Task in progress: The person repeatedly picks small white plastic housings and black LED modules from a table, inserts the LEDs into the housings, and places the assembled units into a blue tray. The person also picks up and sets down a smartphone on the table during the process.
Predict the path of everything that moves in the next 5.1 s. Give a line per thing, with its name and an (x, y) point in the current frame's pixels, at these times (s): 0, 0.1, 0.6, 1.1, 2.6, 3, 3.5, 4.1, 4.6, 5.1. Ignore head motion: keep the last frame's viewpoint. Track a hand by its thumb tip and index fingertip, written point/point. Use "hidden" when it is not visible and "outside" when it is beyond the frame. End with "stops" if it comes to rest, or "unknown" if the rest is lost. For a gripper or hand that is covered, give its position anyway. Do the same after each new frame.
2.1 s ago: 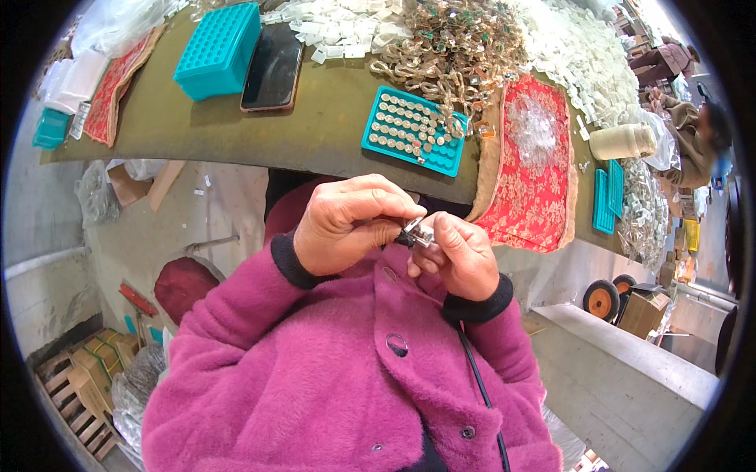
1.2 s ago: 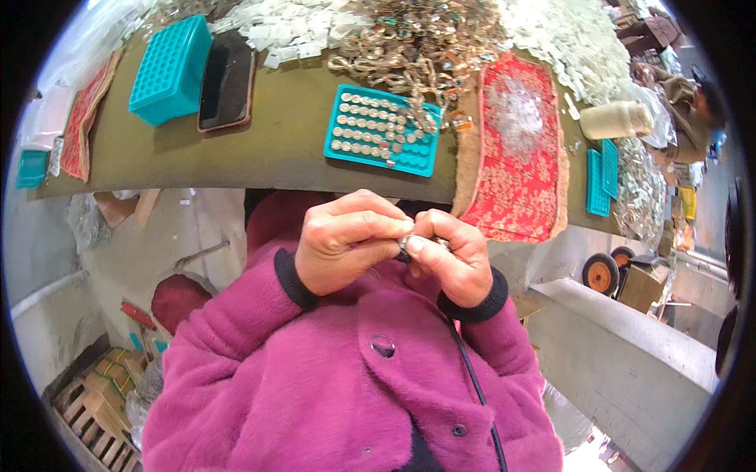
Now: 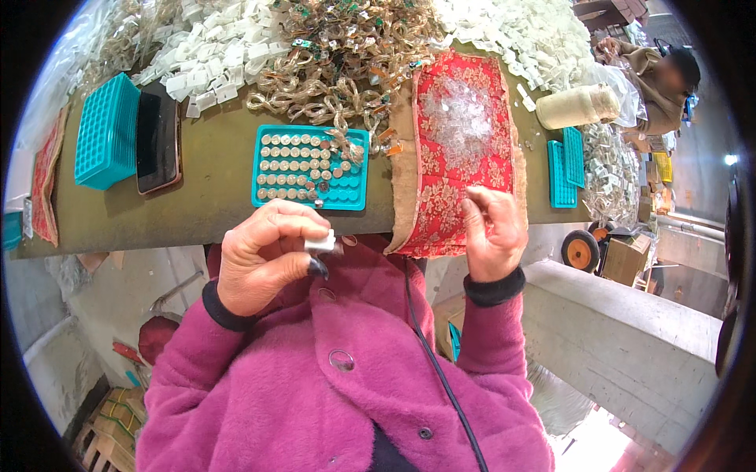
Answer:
white hinged plastic housing: (320, 242) (318, 242) (326, 249) (319, 266) (204, 25) hidden hidden hidden hidden hidden
LED module with coiled wire: (339, 245) (349, 247) (333, 287) (311, 292) (181, 110) hidden hidden hidden hidden hidden
LED module with coiled wire: hidden hidden hidden hidden (387, 148) (394, 142) (381, 148) (383, 235) (331, 263) (323, 262)
left hand: (319, 257)/(321, 235) (315, 257)/(319, 235) (316, 261)/(305, 235) (304, 270)/(313, 247) (171, 42)/(184, 17) (354, 136)/(391, 103) (359, 169)/(377, 136) (362, 216)/(389, 204) (306, 254)/(316, 242) (288, 258)/(300, 257)
right hand: (460, 206)/(465, 193) (462, 202)/(466, 189) (438, 215)/(437, 205) (336, 264)/(342, 257) (394, 165)/(404, 153) (413, 162)/(423, 147) (446, 148)/(452, 138) (388, 215)/(394, 197) (340, 248)/(335, 241) (335, 264)/(333, 255)

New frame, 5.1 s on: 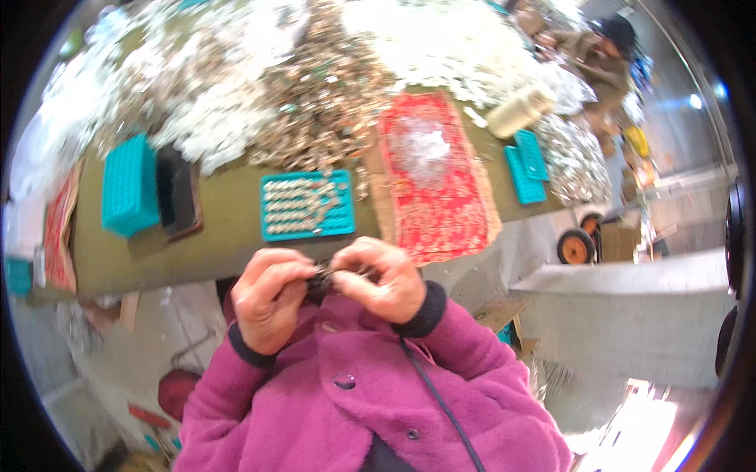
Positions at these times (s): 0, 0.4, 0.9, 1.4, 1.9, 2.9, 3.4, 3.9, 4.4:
white hinged plastic housing: hidden hidden hidden (249, 225) (301, 269) (310, 285) (311, 279) (298, 271) (298, 255)
LED module with coiled wire: (328, 277) (328, 249) (350, 256) (333, 260) (324, 282) (322, 289) (331, 286) (314, 274) (322, 261)
left hand: (300, 278)/(309, 272) (223, 197)/(228, 154) (223, 180)/(226, 160) (270, 238)/(267, 230) (307, 280)/(307, 255) (307, 291)/(308, 270) (310, 288)/(310, 268) (302, 277)/(303, 261) (303, 264)/(303, 246)
right hand: (339, 280)/(336, 273) (331, 257)/(329, 246) (356, 257)/(354, 249) (354, 252)/(352, 246) (328, 272)/(325, 259) (333, 287)/(316, 278) (329, 283)/(325, 271) (322, 276)/(319, 263) (329, 267)/(334, 253)

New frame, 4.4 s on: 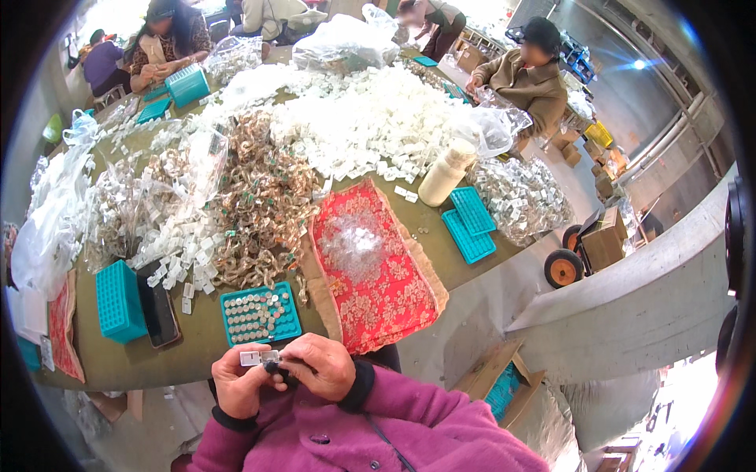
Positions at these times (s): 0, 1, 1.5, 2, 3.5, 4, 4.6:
white hinged plastic housing: (259, 358) (274, 372) (261, 370) (264, 371) (252, 372) (257, 363) (261, 357)
LED module with coiled wire: (280, 360) (310, 390) (306, 376) (301, 372) (274, 368) (274, 362) (278, 361)
left hand: (266, 364)/(264, 348) (278, 381)/(280, 360) (263, 377)/(265, 358) (269, 379)/(263, 359) (254, 374)/(263, 361) (263, 376)/(265, 362) (270, 368)/(273, 353)
right hand: (286, 365)/(285, 354) (300, 373)/(298, 373) (290, 373)/(288, 368) (291, 372)/(284, 366) (291, 340)/(288, 323) (286, 332)/(280, 322) (284, 343)/(276, 336)

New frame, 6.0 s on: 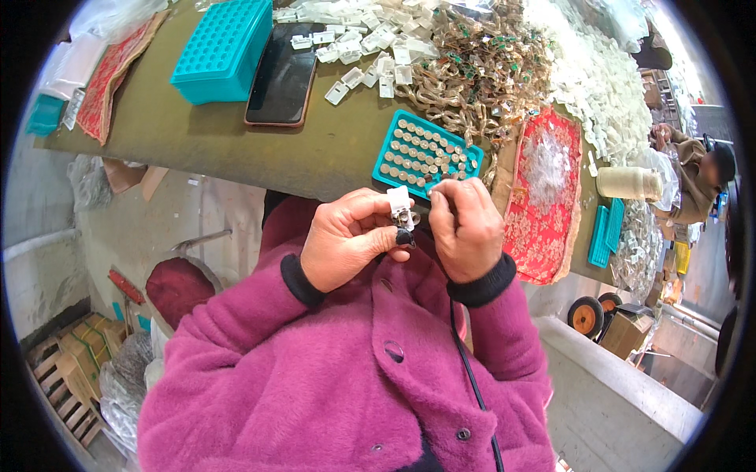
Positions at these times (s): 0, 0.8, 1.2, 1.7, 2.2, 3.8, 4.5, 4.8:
white hinged plastic housing: (400, 205) (412, 227) (421, 239) (417, 248) (416, 228) (418, 253) (426, 265) (433, 268)
LED module with coiled wire: (411, 221) (413, 268) (422, 265) hidden hidden (409, 284) (443, 304) (444, 308)
left hand: (401, 231)/(409, 201) (403, 241)/(422, 237) (410, 261)/(428, 244) (400, 263)/(420, 251) (407, 251)/(421, 236) (410, 271)/(424, 253) (408, 268)/(427, 253) (418, 269)/(435, 256)
right hand: (434, 198)/(439, 193) (430, 259)/(438, 248) (433, 267)/(442, 255) (430, 264)/(422, 253) (429, 256)/(423, 239) (431, 263)/(428, 243) (445, 263)/(426, 274) (437, 273)/(434, 281)

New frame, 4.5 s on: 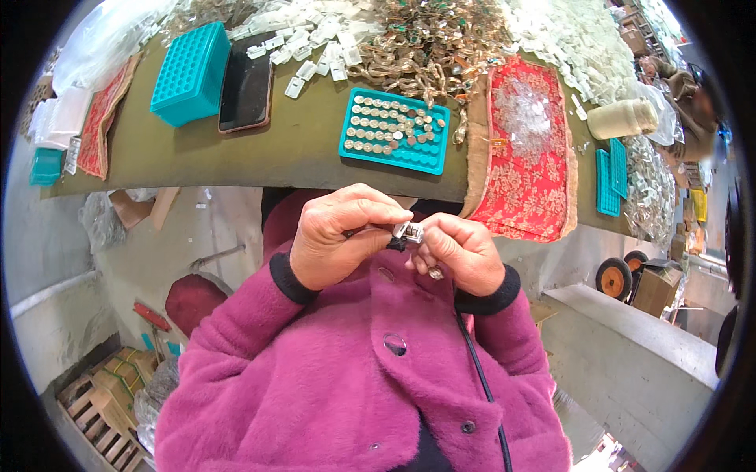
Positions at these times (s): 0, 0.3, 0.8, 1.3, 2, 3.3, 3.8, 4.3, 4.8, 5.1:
white hinged plastic housing: (409, 232) (416, 234) (395, 205) (400, 202) (404, 215) (402, 228) (401, 233) outside hidden hidden
LED module with coiled wire: (433, 270) (435, 275) (415, 217) (415, 232) (392, 255) (355, 257) (352, 259) (347, 47) hidden hidden
LED module with coiled wire: hidden hidden hidden hidden hidden hidden hidden hidden (513, 125) (504, 153)
left hand: (391, 238)/(404, 219) (402, 238)/(414, 220) (396, 224)/(392, 198) (396, 215)/(386, 184) (395, 219)/(388, 198) (394, 228)/(404, 215) (394, 232)/(408, 216) (337, 0)/outside (449, 164)/(464, 136) (440, 178)/(454, 162)
right hand: (428, 227)/(412, 243) (421, 239)/(421, 248) (516, 167)/(522, 162) (522, 172)/(525, 164) (523, 177)/(525, 166) (423, 229)/(421, 220) (420, 232)/(422, 225) (487, 151)/(493, 142) (499, 157)/(500, 141) (489, 174)/(504, 142)

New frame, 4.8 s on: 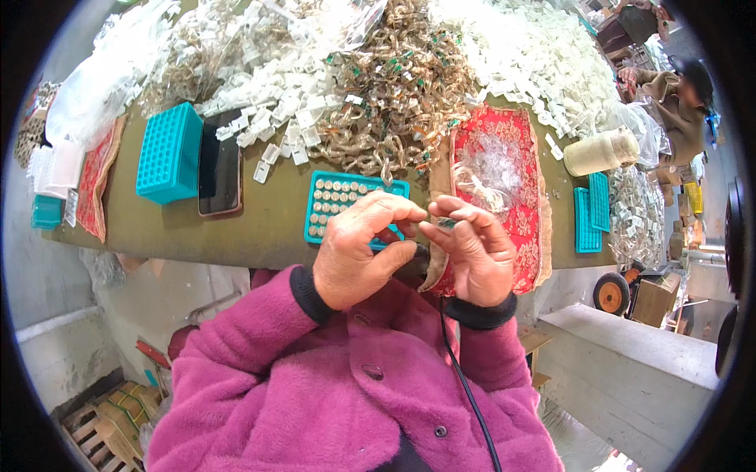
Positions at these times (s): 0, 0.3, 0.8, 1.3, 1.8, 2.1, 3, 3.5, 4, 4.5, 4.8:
white hinged plastic housing: (266, 163) (266, 163) (266, 163) (266, 163) (274, 173) (279, 178) (345, 282) (335, 283) (352, 301) (343, 291) (348, 287)
LED module with coiled wire: (472, 194) (458, 231) (419, 294) (409, 296) (386, 266) (394, 264) (364, 289) (363, 293) (392, 309) (366, 299) (367, 294)
left hand: (407, 243)/(419, 217) (398, 257)/(409, 244) (371, 287)/(377, 279) (354, 294)/(358, 289) (278, 169)/(277, 144) (280, 183)/(281, 168) (353, 291)/(353, 268) (344, 297)/(345, 267) (350, 302)/(351, 295) (347, 301)/(357, 278) (345, 292)/(364, 277)
right hand: (459, 229)/(459, 213) (441, 256)/(458, 219) (397, 287)/(399, 276) (399, 291)/(400, 285) (396, 271)/(394, 265) (401, 269)/(402, 263) (368, 287)/(368, 279) (369, 294)/(372, 288) (370, 297)/(378, 292) (374, 302)/(373, 300) (373, 300)/(375, 294)

